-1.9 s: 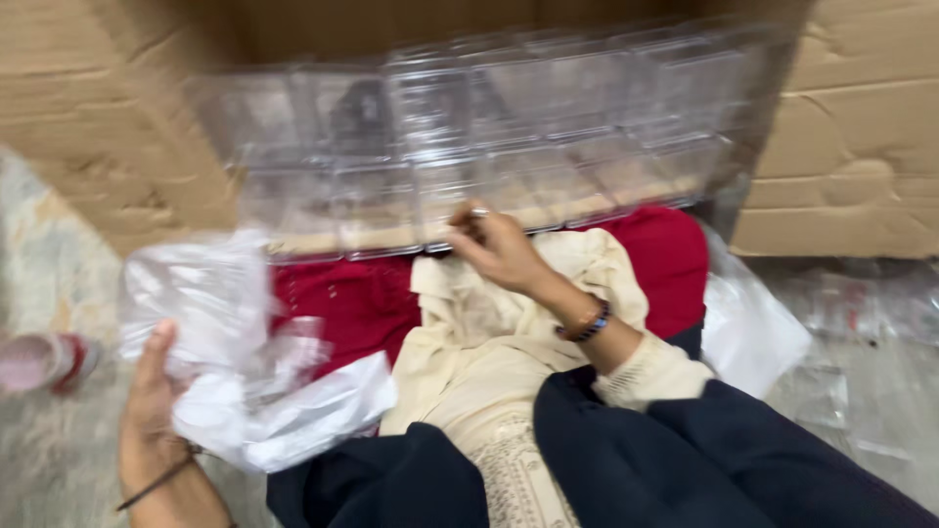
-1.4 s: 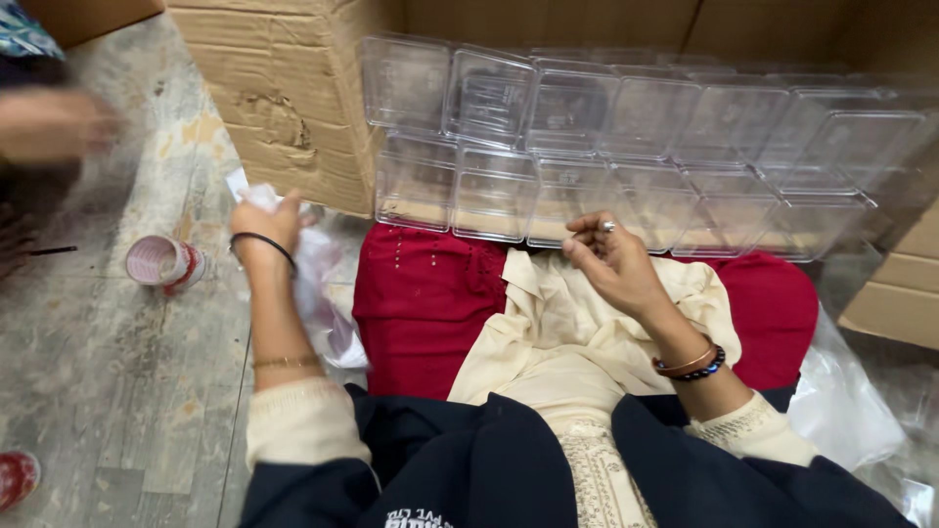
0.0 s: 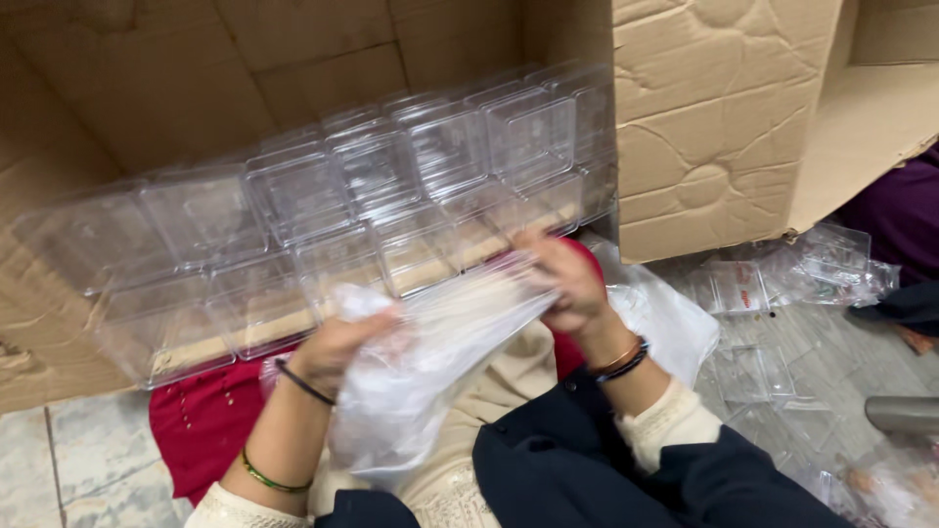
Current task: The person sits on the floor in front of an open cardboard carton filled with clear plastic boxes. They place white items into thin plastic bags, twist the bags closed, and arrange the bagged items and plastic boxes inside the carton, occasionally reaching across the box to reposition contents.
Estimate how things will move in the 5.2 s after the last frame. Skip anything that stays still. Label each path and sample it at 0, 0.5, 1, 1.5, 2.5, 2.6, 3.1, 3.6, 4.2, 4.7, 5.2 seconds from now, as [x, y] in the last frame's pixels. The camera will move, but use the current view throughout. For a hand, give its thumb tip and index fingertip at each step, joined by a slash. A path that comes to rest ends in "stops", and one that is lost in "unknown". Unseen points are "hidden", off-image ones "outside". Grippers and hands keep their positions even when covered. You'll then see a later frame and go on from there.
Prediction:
bunch of thin plastic bags: [403, 367] [481, 217] [442, 283] [370, 362] outside outside [244, 421] [283, 398] [226, 374] [326, 390] [334, 310]
clear plastic box: [531, 139] [521, 143] [508, 201] [420, 292] [111, 484] [118, 466] [75, 471] stops
clear plastic box: hidden hidden hidden hidden [578, 104] [578, 104] [579, 102] [560, 95] [357, 186] [357, 186] [362, 202]
left hand: [397, 300]/[413, 321] [487, 135]/[493, 130] [473, 191]/[482, 186] [393, 268]/[414, 263] [121, 476]/[141, 502] [125, 476]/[85, 520] [190, 339]/[240, 327] [301, 293]/[296, 329] [315, 254]/[298, 297] [364, 283]/[370, 301] [298, 221]/[301, 209]
right hand: [537, 240]/[529, 255] [563, 106]/[561, 101] [570, 167]/[559, 166] [489, 244]/[487, 248] [543, 121]/[610, 71] [544, 121]/[602, 73] [544, 129]/[593, 79] [532, 125]/[588, 67] [337, 321]/[341, 262] [401, 273]/[400, 284] [449, 194]/[446, 193]

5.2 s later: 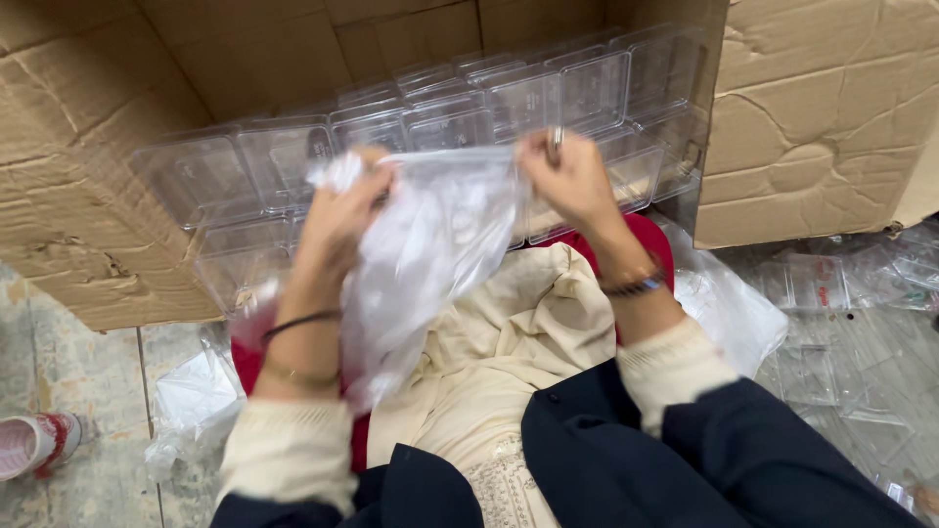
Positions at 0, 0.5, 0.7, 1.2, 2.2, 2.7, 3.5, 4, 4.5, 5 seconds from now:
bunch of thin plastic bags: [411, 271] [432, 294] [398, 329] [256, 478] [343, 375] [340, 386] [371, 348] [384, 310] [421, 353] [379, 250]
clear plastic box: [455, 161] [458, 198] [439, 255] [164, 402] [180, 400] stops
clear plastic box: hidden hidden hidden [299, 163] [327, 161] [422, 158] [421, 166] stops
clear plastic box: hidden hidden hidden hidden hidden hidden [559, 91] [528, 134] stops
left hand: [384, 180]/[387, 169] [393, 174]/[408, 187] [396, 234]/[419, 240] [137, 422]/[185, 400] [351, 294]/[373, 288] [338, 301]/[354, 312] [359, 275]/[364, 280] [408, 232]/[403, 248] [411, 297]/[424, 301] [379, 159]/[379, 152]
right hand: [531, 161]/[527, 161] [508, 159]/[501, 169] [507, 198]/[502, 212] [347, 240]/[352, 225] [323, 186]/[314, 123] [418, 178]/[410, 113] [569, 112]/[580, 38] [447, 249]/[439, 241] [486, 236]/[490, 249] [462, 117]/[472, 140]

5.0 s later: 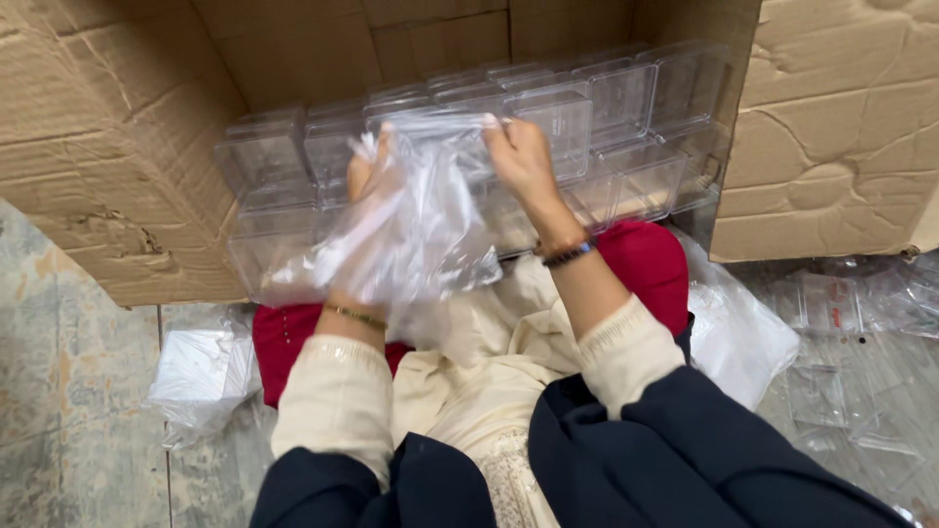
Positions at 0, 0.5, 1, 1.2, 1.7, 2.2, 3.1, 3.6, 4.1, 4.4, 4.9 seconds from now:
bunch of thin plastic bags: [396, 242] [389, 335] [296, 446] [260, 441] [360, 346] [413, 335] [471, 253] [404, 410] outside [288, 463] [230, 492]
clear plastic box: [437, 164] [428, 269] [215, 360] [208, 354] [175, 370] stops
clear plastic box: [555, 135] [555, 135] [555, 135] [555, 135] [555, 135] [555, 135] [538, 165] [488, 400] [283, 476] [262, 404] [164, 388]
left hand: [402, 154]/[402, 148] [385, 295]/[396, 268] [170, 387]/[203, 373] [178, 367]/[178, 403] [318, 283]/[320, 260] [425, 266]/[418, 269] [481, 139]/[494, 146] [451, 368]/[471, 334] [268, 468]/[276, 470] [244, 384]/[269, 402] [194, 400]/[214, 403]
right hand: [485, 118]/[493, 141] [479, 205]/[474, 221] [412, 306]/[421, 304] [416, 304]/[424, 298] [380, 290]/[370, 279] [480, 235]/[478, 249] [587, 129]/[584, 148] [447, 245]/[440, 269] [402, 328]/[405, 328] [403, 329]/[405, 322] [382, 327]/[375, 308]

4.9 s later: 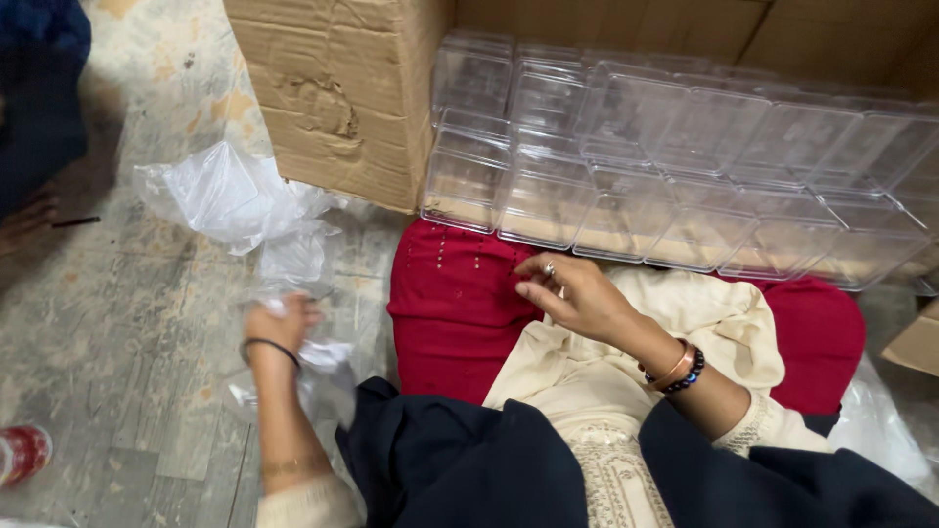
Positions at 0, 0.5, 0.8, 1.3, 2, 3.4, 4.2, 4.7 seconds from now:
bunch of thin plastic bags: [308, 374] [517, 309] [545, 311] [550, 316] [442, 303] [391, 447] [420, 306] [506, 299]
clear plastic box: [464, 183] [464, 183] [464, 183] [464, 183] [464, 183] [472, 379] [285, 252] [285, 252]
left hand: [305, 280]/[316, 289] [506, 233]/[520, 206] [572, 250]/[564, 254] [564, 260]/[552, 270] [406, 253]/[412, 239] [440, 366]/[452, 336] [403, 268]/[421, 243] [550, 273]/[546, 279]
right hand: [518, 288]/[515, 266] [572, 271]/[556, 266] [610, 290]/[619, 258] [613, 267]/[606, 273] [541, 273]/[537, 259] [433, 298]/[436, 283] [476, 292]/[461, 258] [588, 270]/[579, 277]

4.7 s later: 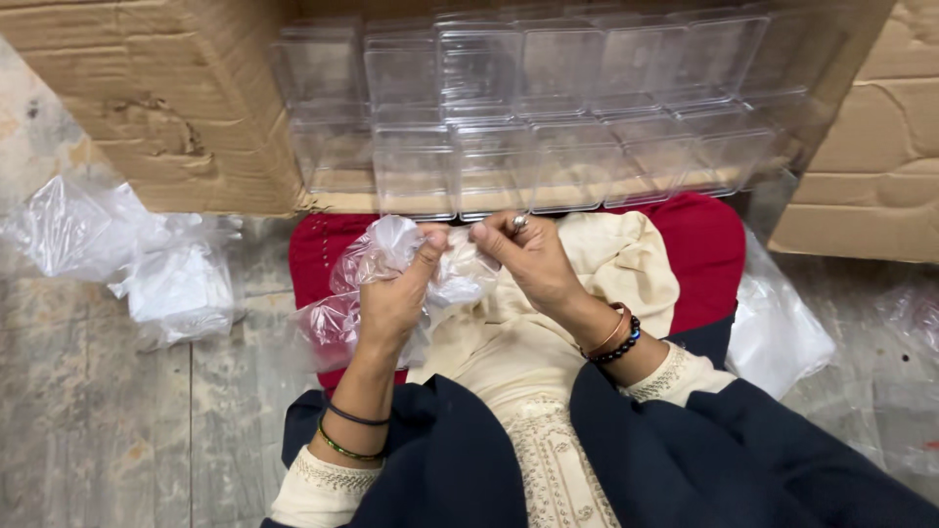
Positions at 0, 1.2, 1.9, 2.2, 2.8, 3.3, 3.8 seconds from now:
bunch of thin plastic bags: [403, 279] [413, 294] [382, 349] [369, 388] [278, 366] [301, 295] [383, 258]
clear plastic box: [414, 172] [408, 206] [365, 280] [398, 359] [184, 277] [158, 282] [158, 282]
left hand: [437, 244]/[439, 250] [357, 201]/[369, 215] [309, 256]/[319, 253] [340, 297]/[373, 297] [172, 281]/[200, 301] [206, 290]/[223, 233] [370, 221]/[374, 206]
right hand: [478, 232]/[473, 240] [445, 188]/[440, 179] [393, 260]/[407, 274] [388, 283]/[390, 303] [380, 255]/[379, 237] [362, 296]/[360, 265] [433, 259]/[430, 231]

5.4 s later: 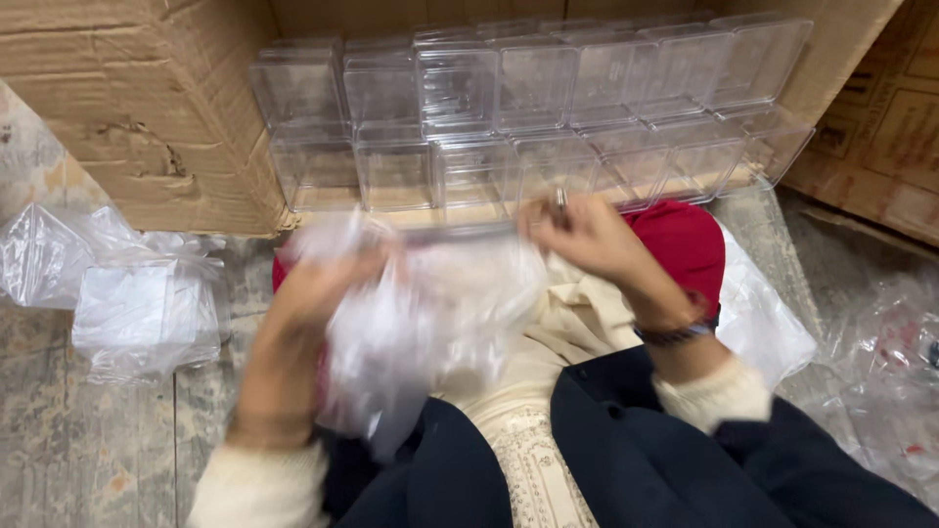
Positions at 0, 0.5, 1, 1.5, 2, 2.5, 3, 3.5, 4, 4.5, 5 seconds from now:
bunch of thin plastic bags: [418, 323] [419, 288] [358, 408] [364, 441] [285, 465] [354, 310] [412, 295] [453, 309] [495, 262] [445, 336] [231, 442]
clear plastic box: [472, 179] [441, 228] [361, 346] [281, 357] [153, 386] [148, 392] [148, 392] [148, 392] [148, 392] [148, 392] hidden
clear plastic box: [555, 169] [555, 169] [555, 169] [555, 169] [555, 169] [555, 169] [555, 169] [555, 169] [536, 193] [497, 270] [223, 386]
left hand: [328, 309]/[362, 299] [382, 222]/[394, 218] [307, 339]/[334, 328] [303, 380]/[354, 355] [189, 381]/[151, 411] [294, 253]/[321, 229] [434, 257]/[435, 277] [432, 305]/[431, 297] [485, 187]/[492, 187] [468, 249]/[504, 265] [163, 368]/[185, 374]
right hand: [531, 232]/[534, 231] [498, 197]/[498, 202] [382, 276]/[385, 297] [370, 325]/[375, 315] [405, 296]/[404, 275] [409, 305]/[411, 287] [478, 244]/[477, 257] [577, 268]/[568, 264] [589, 193]/[589, 209] [570, 218]/[560, 232] [587, 196]/[627, 125]

